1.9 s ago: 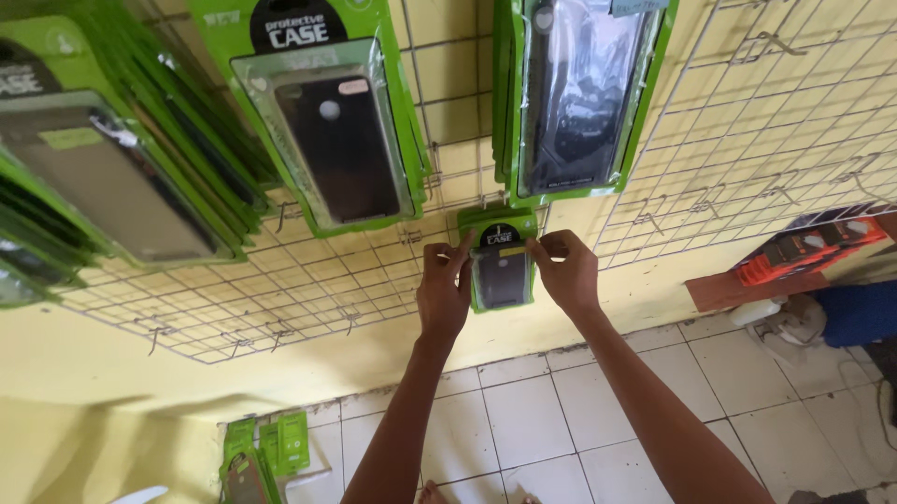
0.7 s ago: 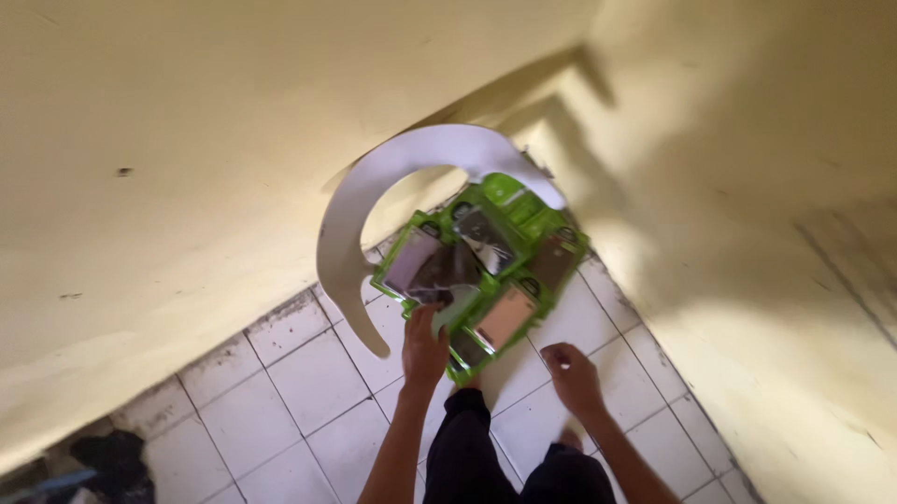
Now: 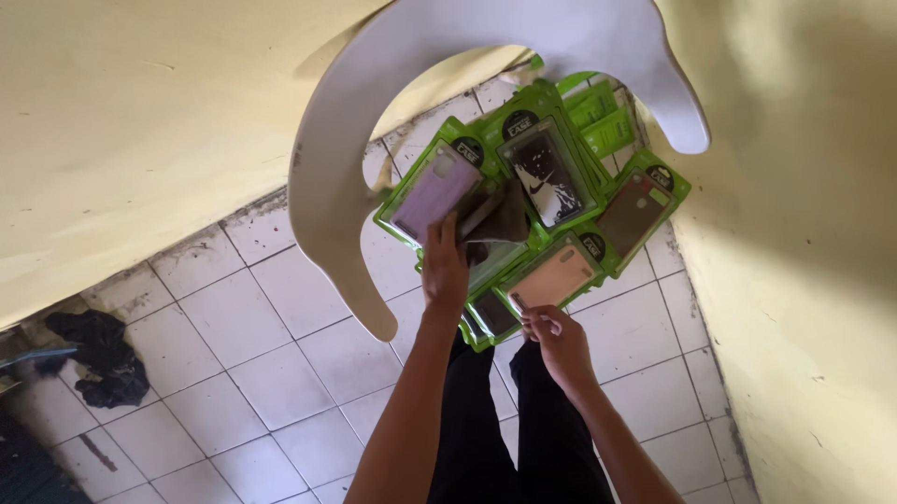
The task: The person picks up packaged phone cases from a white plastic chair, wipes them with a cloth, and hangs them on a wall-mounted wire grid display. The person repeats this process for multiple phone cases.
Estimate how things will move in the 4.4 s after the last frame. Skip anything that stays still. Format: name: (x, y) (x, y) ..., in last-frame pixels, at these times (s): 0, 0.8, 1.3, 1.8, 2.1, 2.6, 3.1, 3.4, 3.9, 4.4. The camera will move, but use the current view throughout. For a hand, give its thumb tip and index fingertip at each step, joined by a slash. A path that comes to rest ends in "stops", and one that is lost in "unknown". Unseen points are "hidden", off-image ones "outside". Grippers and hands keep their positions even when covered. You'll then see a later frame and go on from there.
lilac phone case in green package: (436, 188) (436, 188) (456, 173) (496, 339) outside outside outside (682, 482) outside outside
dark brown cloth: (493, 218) (629, 306) (603, 327) (630, 376) outside outside hidden hidden outside outside
left hand: (458, 242)/(454, 212) (477, 221)/(448, 175) (445, 223)/(422, 162) (483, 374)/(479, 310) (574, 454)/(631, 405) (659, 354)/(823, 340) (743, 434)/(839, 391) (672, 308)/(817, 300) (742, 407)/(632, 246) outside/(693, 424)
right hand: (533, 312)/(525, 311) (656, 294)/(614, 272) (626, 315)/(588, 301) (617, 371)/(627, 335) outside outside outside outside outside outside

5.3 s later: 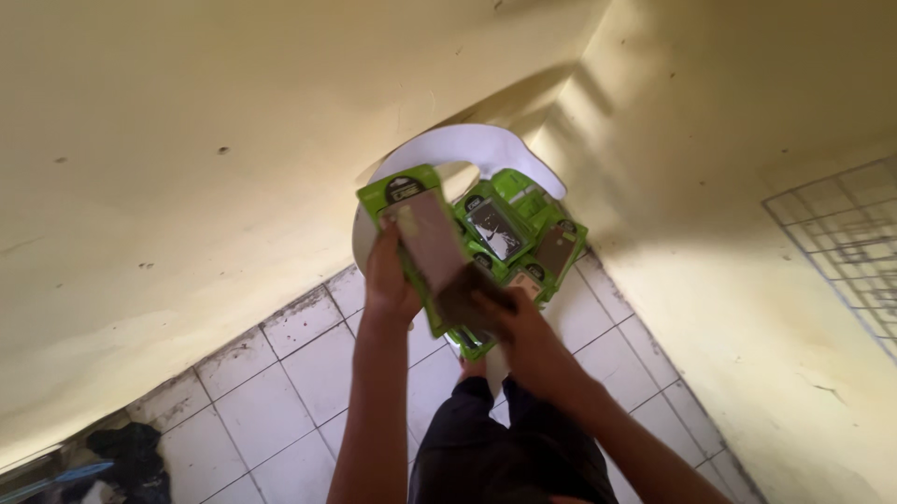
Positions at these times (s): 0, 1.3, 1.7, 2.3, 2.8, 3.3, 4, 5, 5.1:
lilac phone case in green package: (425, 245) (682, 398) outside outside outside outside outside hidden hidden
dark brown cloth: (474, 301) (481, 232) stops
left hand: (389, 218)/(416, 205) (722, 367)/(724, 372) outside outside outside outside (830, 450)/(809, 435) (463, 295)/(454, 287) (466, 278)/(449, 261)
right hand: (498, 324)/(484, 294) (790, 439)/(765, 411) outside outside outside outside outside (511, 288)/(511, 280) (496, 266)/(503, 250)

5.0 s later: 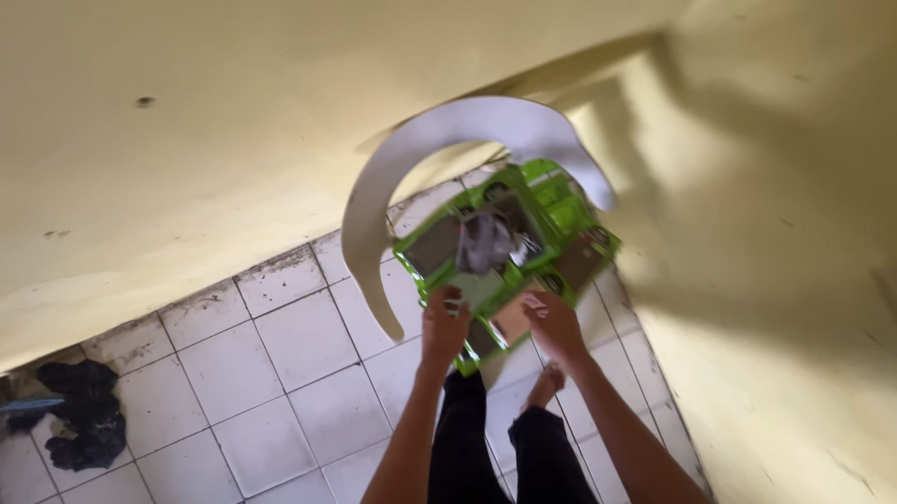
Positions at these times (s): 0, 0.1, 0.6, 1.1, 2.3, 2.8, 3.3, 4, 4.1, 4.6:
black Nike phone case in green package: (513, 221) (513, 221) (513, 221) (513, 221) (502, 195) (611, 372) (636, 429) (642, 412) (588, 338) (654, 395)
dark brown cloth: (485, 241) (485, 241) (511, 232) (587, 321) (639, 394) (667, 323) (801, 356) (816, 470) outside outside
left hand: (467, 305)/(458, 292) (474, 284)/(458, 259) (498, 235)/(491, 214) (530, 270)/(522, 253) (521, 221)/(485, 201) (557, 331)/(592, 309) (604, 356)/(660, 344) (556, 326)/(629, 300) (504, 279)/(595, 251) (568, 359)/(585, 294)
right hand: (526, 305)/(527, 294) (512, 274)/(523, 255) (510, 244)/(519, 238) (602, 297)/(587, 294) (664, 372)/(643, 367) (612, 368)/(617, 302) (700, 353)/(727, 261) outside/(800, 447) outside (796, 493)/(763, 448)

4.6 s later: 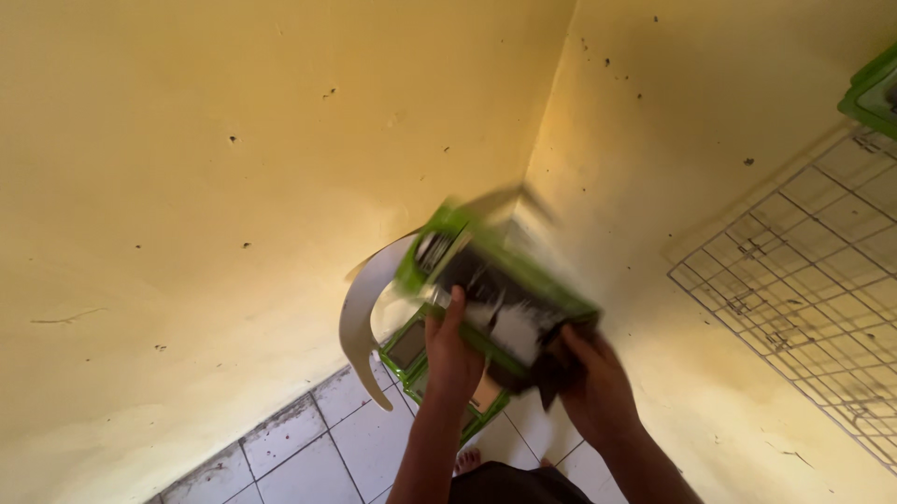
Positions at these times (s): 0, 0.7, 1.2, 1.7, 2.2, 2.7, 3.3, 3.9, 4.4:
black Nike phone case in green package: (493, 300) (434, 313) (386, 405) (445, 461) (521, 420) outside outside outside outside
dark brown cloth: (549, 364) (456, 334) (471, 414) (455, 365) (455, 351) stops
left hand: (454, 286)/(459, 271) (390, 313)/(428, 288) (348, 393)/(369, 377) (409, 435)/(432, 431) (515, 376)/(527, 385) outside outside outside outside
right hand: (571, 336)/(560, 327) (455, 386)/(433, 332) (487, 423)/(481, 400) (456, 393)/(450, 360) (599, 406)/(595, 395) outside outside outside outside

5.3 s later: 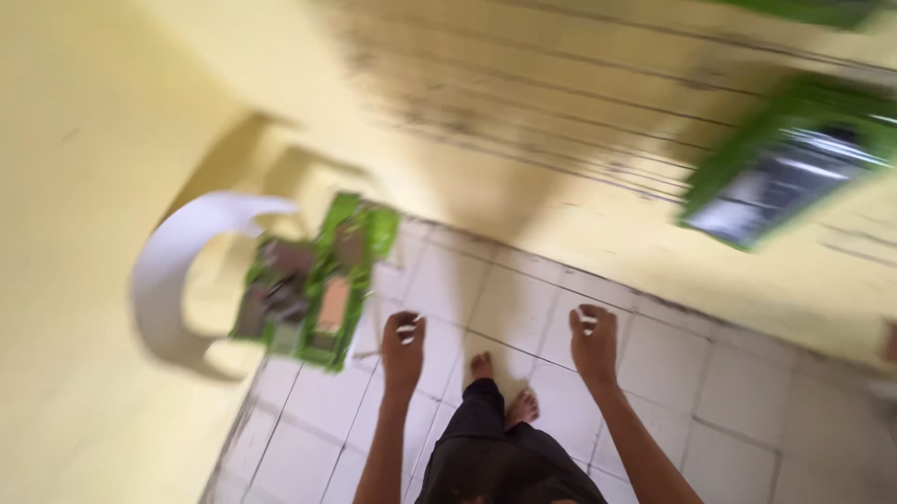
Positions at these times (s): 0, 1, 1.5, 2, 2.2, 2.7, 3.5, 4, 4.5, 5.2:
pale green phone case in green package: (285, 337) (285, 337) (285, 337) (285, 337) (285, 337) (284, 313) (238, 322) (171, 292) (99, 246) (167, 318)
dark brown cloth: (286, 301) (286, 301) (279, 297) (302, 287) (336, 270) (344, 288) (184, 256) (84, 240) (115, 257) outside
left hand: (420, 322)/(412, 318) (274, 321)/(245, 320) (265, 308)/(250, 305) (305, 312)/(299, 298) (295, 315)/(274, 304) (297, 325)/(264, 307) (222, 317)/(254, 299) (128, 277)/(171, 244) (67, 263)/(100, 231) (106, 273)/(150, 243)
right hand: (573, 315)/(583, 310) (315, 317)/(318, 315) (331, 325)/(332, 330) (317, 278)/(310, 287) (334, 267)/(334, 269) (345, 282)/(348, 282) (189, 297)/(187, 250) (92, 286)/(58, 242) (143, 300)/(146, 263) (60, 285)/(14, 236)

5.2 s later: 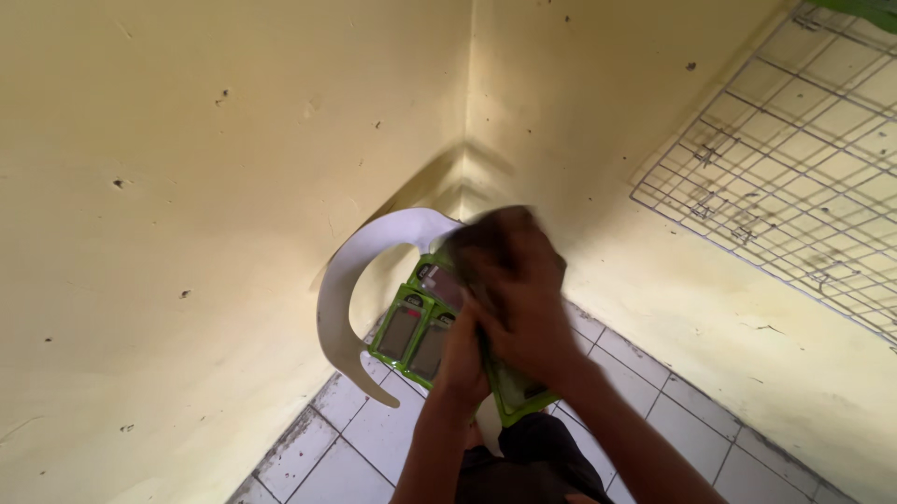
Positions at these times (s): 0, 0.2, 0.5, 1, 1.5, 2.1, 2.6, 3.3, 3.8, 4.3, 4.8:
pale green phone case in green package: (505, 350) (456, 310) (414, 307) (359, 342) (417, 386) (498, 392) (858, 465) outside outside outside outside
dark brown cloth: (498, 252) (451, 276) (422, 319) (498, 357) (447, 344) (447, 353) stops
left hand: (461, 293)/(494, 277) (424, 289)/(455, 271) (369, 287)/(409, 269) (316, 344)/(350, 324) (394, 410)/(423, 401) (467, 377)/(496, 382) (759, 404)/(764, 404) outside outside outside outside
right hand: (487, 305)/(485, 257) (441, 327)/(426, 275) (428, 400)/(402, 345) (498, 368)/(507, 365) (445, 373)/(450, 336) (561, 395)/(564, 384) (819, 445)/(812, 430) outside outside outside outside

